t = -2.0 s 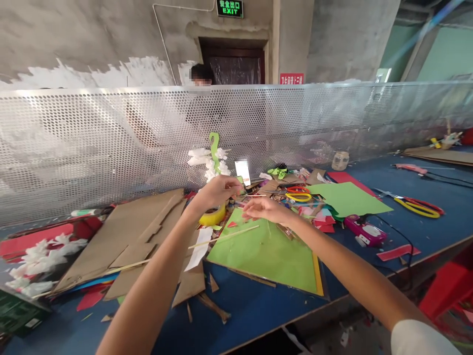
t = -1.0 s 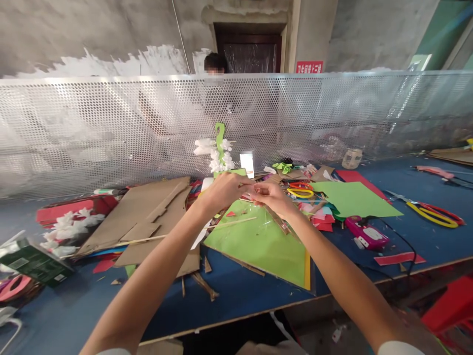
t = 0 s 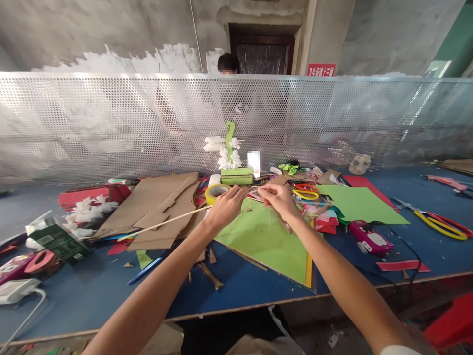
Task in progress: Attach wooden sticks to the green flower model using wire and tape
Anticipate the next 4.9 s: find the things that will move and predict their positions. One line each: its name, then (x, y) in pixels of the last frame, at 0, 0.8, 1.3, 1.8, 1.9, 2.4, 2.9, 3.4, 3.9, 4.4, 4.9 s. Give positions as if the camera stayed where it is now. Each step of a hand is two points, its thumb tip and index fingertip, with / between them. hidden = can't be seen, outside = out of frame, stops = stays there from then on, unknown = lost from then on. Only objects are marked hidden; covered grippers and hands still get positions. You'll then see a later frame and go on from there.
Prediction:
long thin wooden stick: (185, 214) (181, 215) (181, 215) (182, 213) (181, 206) (181, 196) (178, 195) (182, 198) (185, 204) stops
left hand: (243, 196)/(247, 194) (241, 197)/(246, 196) (236, 201)/(254, 190) (248, 195)/(250, 192) (248, 191)/(249, 191) (248, 181)/(249, 184) (249, 184)/(250, 189) (253, 184)/(255, 189) (257, 187)/(254, 190) stops
right hand: (257, 189)/(258, 192) (255, 192)/(256, 194) (254, 192)/(257, 194) (253, 192)/(254, 193) (253, 192)/(255, 190) (256, 190)/(260, 180) (258, 189)/(261, 173) (257, 191)/(256, 184) (254, 193)/(254, 191) (255, 191)/(257, 190) (256, 191)/(258, 190)

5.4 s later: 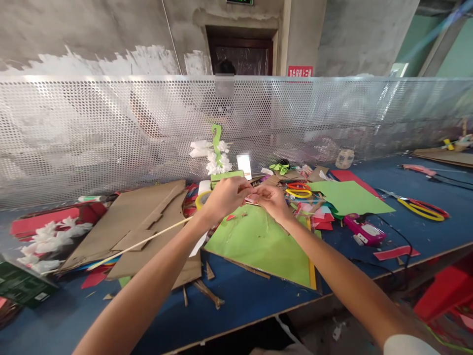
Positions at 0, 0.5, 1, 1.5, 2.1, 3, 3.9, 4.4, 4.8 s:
long thin wooden stick: (171, 228) (169, 222) (172, 221) (173, 216) (171, 212) (174, 225) (184, 225) stops

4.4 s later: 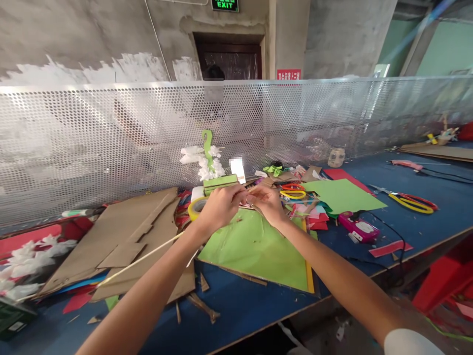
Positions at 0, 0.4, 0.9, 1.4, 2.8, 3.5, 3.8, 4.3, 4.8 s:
long thin wooden stick: (174, 239) (173, 238) (164, 230) (162, 228) (171, 227) (165, 217) (160, 212) (157, 211) (179, 223)
left hand: (244, 194)/(244, 202) (246, 194)/(244, 197) (244, 196)/(246, 194) (240, 194)/(248, 194) (241, 194)/(249, 194) (241, 194)/(242, 199) (234, 197)/(243, 197) (240, 198)/(240, 202) (242, 202)/(244, 201)

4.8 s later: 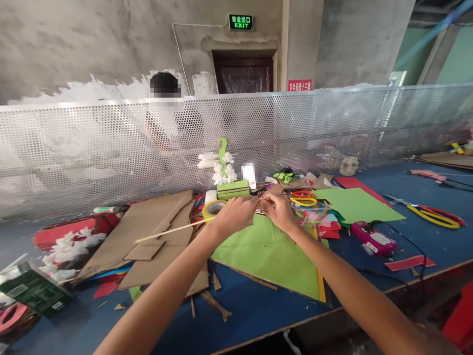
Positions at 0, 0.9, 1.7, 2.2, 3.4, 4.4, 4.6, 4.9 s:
long thin wooden stick: (197, 223) (191, 212) (195, 235) (251, 200) (248, 210) stops
left hand: (254, 206)/(256, 205) (249, 205)/(249, 213) (254, 212)/(254, 218) (199, 214)/(200, 220) (195, 220)/(199, 227) (188, 224)/(193, 228) (192, 224)/(197, 227) (197, 226)/(198, 228)
right hand: (260, 200)/(262, 207) (258, 204)/(257, 203) (263, 205)/(262, 208) (300, 190)/(300, 193) (292, 197)/(293, 200) (291, 197)/(291, 200) (289, 201)/(291, 203) (288, 201)/(291, 202)

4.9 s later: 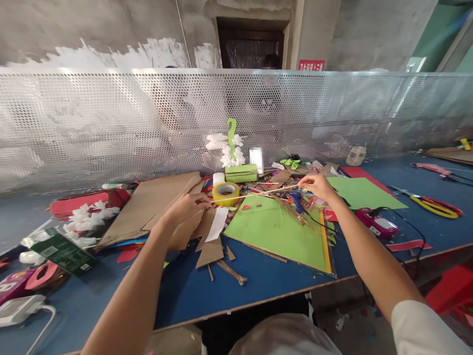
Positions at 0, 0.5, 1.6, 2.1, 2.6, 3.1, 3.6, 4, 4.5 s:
long thin wooden stick: (256, 194) (260, 201) (258, 195) (257, 195) (257, 197) (259, 207) (263, 208) (269, 208) (269, 207)
left hand: (209, 204)/(209, 207) (212, 208)/(212, 211) (206, 205)/(211, 203) (203, 205)/(208, 205) (204, 204)/(202, 212) (246, 170)/(238, 159) (265, 159)/(252, 142) (266, 161)/(256, 143) (273, 158)/(261, 144)
right hand: (297, 185)/(299, 187) (303, 194)/(303, 194) (306, 186)/(305, 187) (306, 185)/(306, 191) (306, 192)/(305, 193) (307, 201)/(309, 202) stops

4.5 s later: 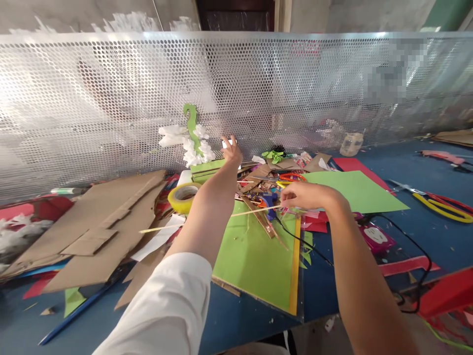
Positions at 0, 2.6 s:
smartphone with lit screen: (230, 152) (2, 351)
left hand: (251, 150)/(236, 133) outside

